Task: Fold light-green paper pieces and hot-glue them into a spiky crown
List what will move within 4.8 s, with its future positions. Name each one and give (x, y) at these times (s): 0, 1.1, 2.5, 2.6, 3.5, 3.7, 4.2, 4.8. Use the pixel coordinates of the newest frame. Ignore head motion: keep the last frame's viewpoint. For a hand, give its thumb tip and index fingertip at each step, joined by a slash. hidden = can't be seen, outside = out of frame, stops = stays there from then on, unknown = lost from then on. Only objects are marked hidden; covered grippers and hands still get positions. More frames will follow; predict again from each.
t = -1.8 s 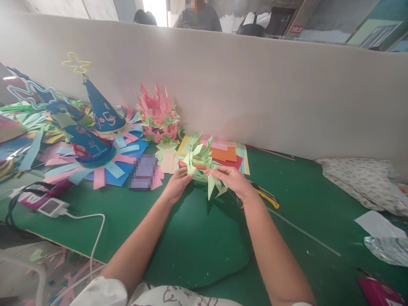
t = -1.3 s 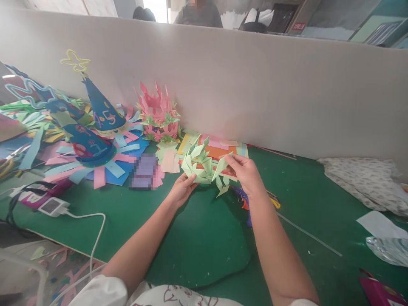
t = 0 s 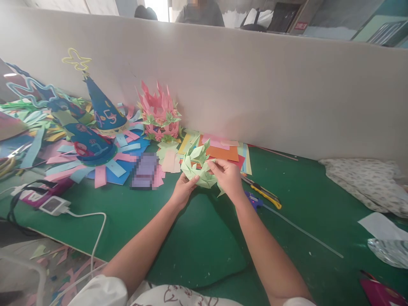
light-green folded paper leaf: (205, 167) (202, 169) (202, 167) (202, 167) (204, 166) (205, 165) (198, 158) hidden
left hand: (199, 176)/(197, 167) (198, 175)/(195, 167) (197, 174)/(196, 166) (197, 174)/(195, 166) (197, 175)/(194, 165) (198, 177)/(194, 165) (190, 171)/(189, 162) (193, 165)/(194, 162)
right hand: (209, 162)/(206, 164) (204, 164)/(202, 168) (199, 174)/(199, 163) (200, 174)/(200, 160) (202, 174)/(205, 152) (203, 174)/(209, 150) (229, 170)/(233, 148) (265, 209)/(260, 215)

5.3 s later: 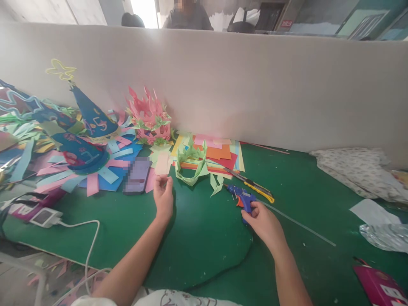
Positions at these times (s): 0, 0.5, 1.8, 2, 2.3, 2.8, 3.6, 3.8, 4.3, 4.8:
blue hot glue gun: (243, 198) (248, 191) (248, 199) (244, 200) (248, 201) (241, 203) (243, 202) (244, 202) (252, 196) (249, 200)
light-green folded paper leaf: (217, 190) (222, 192) (214, 190) (212, 190) (211, 189) (213, 190) (212, 188) (212, 188) (208, 187) (197, 184)
left hand: (171, 179)/(168, 177) (224, 197)/(228, 193) (211, 193)/(209, 190) (211, 193)/(206, 189) (208, 190)/(207, 188) (209, 191)/(209, 188) (207, 190)/(208, 187) (207, 189)/(208, 187) (205, 188)/(205, 185) (193, 185)/(192, 181)
right hand: (243, 210)/(248, 209) (247, 205)/(250, 198) (244, 205)/(242, 216) (240, 206)/(235, 210) (242, 207)/(238, 210) (236, 210)/(235, 217) (238, 208)/(243, 223) (239, 207)/(244, 223) (247, 202)/(246, 203) (246, 204)/(252, 216)

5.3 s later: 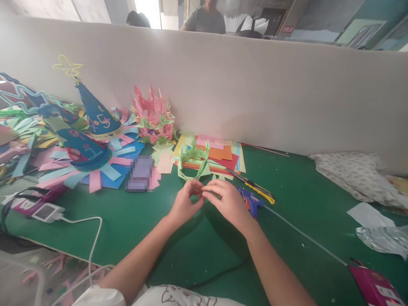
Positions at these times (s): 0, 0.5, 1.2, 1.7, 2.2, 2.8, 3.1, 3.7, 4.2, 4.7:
light-green folded paper leaf: (203, 191) (198, 191) (198, 186) (204, 183) (205, 169) (201, 171) (199, 173) stops
left hand: (204, 197)/(202, 187) (201, 195)/(194, 182) (182, 178)/(179, 179) (188, 176)/(190, 177) (193, 180)/(192, 182) stops
right hand: (205, 192)/(200, 191) (201, 188)/(197, 192) (195, 180)/(194, 183) (202, 175)/(202, 177) (207, 162)/(207, 165) (203, 167)/(201, 169) (201, 168)/(199, 171) stops

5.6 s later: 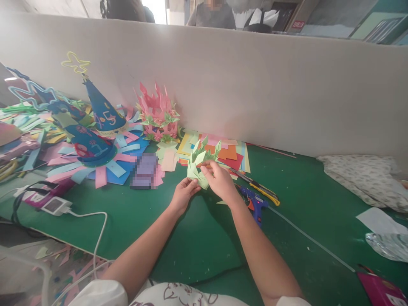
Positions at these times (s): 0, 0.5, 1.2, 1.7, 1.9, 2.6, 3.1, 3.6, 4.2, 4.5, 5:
blue hot glue gun: (254, 201) (254, 201) (254, 201) (264, 203) (265, 196) (271, 197) (260, 197) (251, 197) (249, 198) (250, 198) (253, 199)
left hand: (198, 179)/(197, 181) (198, 179)/(198, 178) (194, 174)/(186, 169) (198, 171)/(192, 165) (190, 169)/(180, 165) (219, 189)/(221, 188) (213, 187)/(213, 182) (212, 186)/(213, 182) (212, 184)/(212, 180) stops
right hand: (202, 167)/(201, 168) (204, 165)/(200, 165) (262, 206)/(265, 213) (255, 210)/(260, 214) (256, 208)/(257, 206) (257, 206)/(255, 201) (247, 208)/(247, 208) (245, 207)/(242, 211) (244, 207)/(245, 216) (245, 207)/(246, 215) (248, 207)/(247, 214)

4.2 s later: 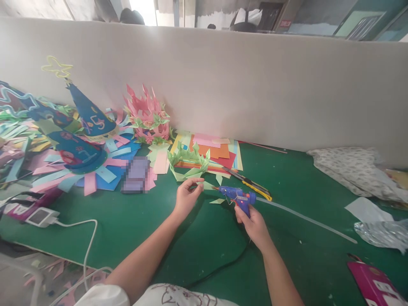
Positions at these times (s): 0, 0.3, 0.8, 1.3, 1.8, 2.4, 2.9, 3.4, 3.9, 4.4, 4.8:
light-green folded paper leaf: (208, 185) (209, 185) (209, 184) (207, 182) (206, 183) (205, 192) (195, 183) (197, 174) (205, 162) (198, 156) (195, 160)
left hand: (204, 184)/(203, 180) (204, 184)/(203, 180) (202, 182)/(201, 178) (200, 181)/(200, 177) (197, 181)/(196, 177) (197, 186)/(193, 184) (158, 174)/(162, 176) (176, 181)/(168, 174) (189, 174)/(189, 170) stops
right hand: (236, 206)/(238, 214) (237, 205)/(239, 214) (240, 205)/(240, 212) (242, 205)/(243, 214) (242, 203)/(247, 206) (201, 184)/(199, 188) (194, 174)/(195, 178) (193, 167)/(195, 168) (207, 152)/(209, 155) (202, 151)/(203, 153) (199, 156)/(200, 158)

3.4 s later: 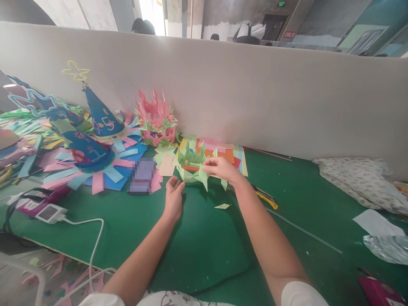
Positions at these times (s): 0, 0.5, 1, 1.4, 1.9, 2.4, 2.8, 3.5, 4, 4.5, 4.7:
light-green folded paper leaf: (203, 178) (212, 166) (205, 160) (202, 164) (201, 166) stops
left hand: (181, 183)/(174, 177) (195, 177)/(195, 174) stops
right hand: (200, 170)/(201, 172) (215, 157)/(216, 159) (210, 155)/(211, 157) (206, 160)/(207, 162) (205, 162)/(206, 164) (204, 162)/(205, 164) (201, 166)/(200, 157) (201, 166)/(196, 167) (200, 167)/(194, 163) (201, 174)/(193, 158) (201, 176)/(192, 157)

